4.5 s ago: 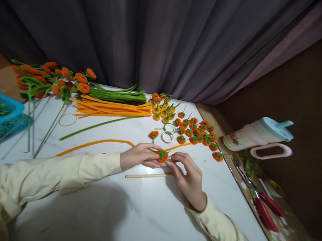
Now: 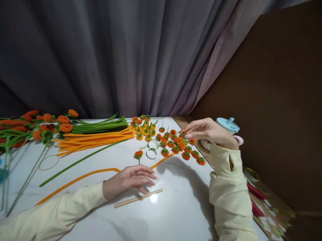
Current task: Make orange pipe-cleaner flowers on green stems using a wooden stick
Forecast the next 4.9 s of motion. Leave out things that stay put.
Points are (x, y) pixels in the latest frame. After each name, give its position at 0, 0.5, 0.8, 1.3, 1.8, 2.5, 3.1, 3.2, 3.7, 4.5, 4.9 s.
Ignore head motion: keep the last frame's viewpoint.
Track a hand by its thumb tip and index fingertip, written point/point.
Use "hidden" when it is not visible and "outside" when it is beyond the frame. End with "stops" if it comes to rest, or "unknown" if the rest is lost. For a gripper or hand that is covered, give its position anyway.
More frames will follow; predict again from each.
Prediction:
orange pipe-cleaner flower head: (182, 143) (135, 153) (134, 151) (133, 152) (131, 155) (132, 158) (134, 158) (133, 158) (131, 157) (131, 144) (131, 154)
left hand: (150, 178)/(153, 174) (137, 150)/(136, 143) (134, 153)/(135, 143) (131, 159)/(135, 148) (129, 156)/(133, 150) (129, 158)/(138, 152) (132, 168)/(141, 150) (132, 166)/(141, 150) (132, 164)/(137, 153) (129, 147)/(132, 146) (128, 158)/(131, 155)
right hand: (186, 138)/(182, 134) (142, 153)/(138, 143) (139, 151)/(135, 148) (139, 155)/(131, 147) (137, 153)/(135, 158) (140, 154)/(139, 157) (143, 151)/(142, 158) (142, 152)/(141, 159) (138, 155)/(138, 158) (137, 148)/(130, 138) (135, 153)/(129, 152)

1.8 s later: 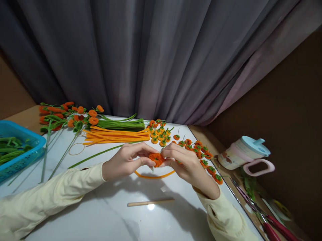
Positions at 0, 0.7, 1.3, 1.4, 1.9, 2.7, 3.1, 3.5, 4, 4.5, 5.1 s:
orange pipe-cleaner flower head: (156, 159) (159, 163) (160, 164) (159, 164) (157, 162) (157, 149) (156, 158) (156, 164) (155, 165) stops
left hand: (155, 161)/(159, 155) (156, 163)/(163, 158) (158, 174)/(167, 157) (158, 171)/(166, 157) (158, 169)/(161, 159) (155, 152)/(156, 150) (152, 162)/(155, 160) (151, 166)/(154, 165) (151, 167)/(154, 168) stops
right hand: (164, 159)/(161, 164) (168, 161)/(167, 164) (170, 158)/(168, 166) (170, 159)/(168, 166) (166, 161)/(165, 165) (163, 154)/(158, 143) (161, 158)/(156, 157) (161, 163)/(156, 165) (162, 162)/(157, 164) (162, 165)/(157, 168) (162, 163)/(154, 167)

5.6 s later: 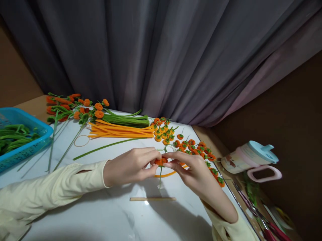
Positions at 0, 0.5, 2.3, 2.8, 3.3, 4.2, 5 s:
orange pipe-cleaner flower head: (161, 162) (167, 160) hidden hidden hidden hidden hidden
orange pipe-cleaner flower head: hidden hidden hidden hidden (210, 141) (161, 164) (161, 160)
left hand: (156, 162)/(160, 166) (157, 169)/(168, 168) unknown
right hand: (166, 162)/(160, 161) (167, 167)/(162, 150) unknown

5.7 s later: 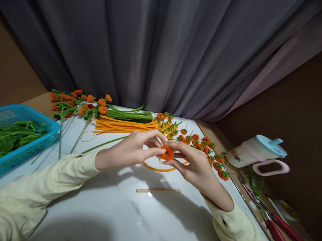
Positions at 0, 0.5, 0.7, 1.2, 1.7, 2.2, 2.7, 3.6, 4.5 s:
orange pipe-cleaner flower head: (167, 153) (171, 143) (202, 144) (219, 156) (220, 158) hidden hidden hidden hidden
orange pipe-cleaner flower head: hidden hidden hidden hidden hidden hidden (198, 145) (167, 154) (165, 154)
left hand: (166, 151)/(168, 146) (164, 143)/(170, 137) (159, 136)/(166, 129) (150, 119)/(155, 117) (149, 119)/(153, 119) (148, 118)/(152, 119) (148, 118)/(151, 120) (171, 150)/(176, 149) (169, 149)/(171, 153)
right hand: (167, 158)/(163, 148) (179, 152)/(179, 155) (216, 152)/(215, 153) (231, 148)/(225, 148) (213, 137)/(210, 136) (206, 140)/(201, 139) (204, 146)/(199, 142) (173, 149)/(175, 147) (169, 151)/(173, 154)

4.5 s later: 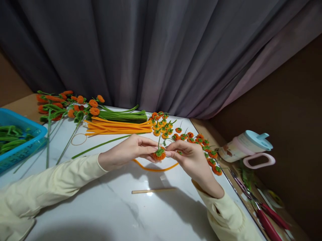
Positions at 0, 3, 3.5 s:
orange pipe-cleaner flower head: hidden (151, 153) (163, 174)
left hand: (162, 148)/(165, 153) (150, 153)/(152, 152) (161, 170)/(164, 171)

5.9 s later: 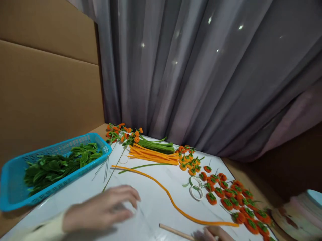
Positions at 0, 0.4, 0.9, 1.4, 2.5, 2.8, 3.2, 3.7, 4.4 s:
long bent orange pipe cleaner: (166, 191) (166, 191) (149, 188) (134, 187) (154, 200) (153, 200) (153, 202) (149, 181) (145, 168)

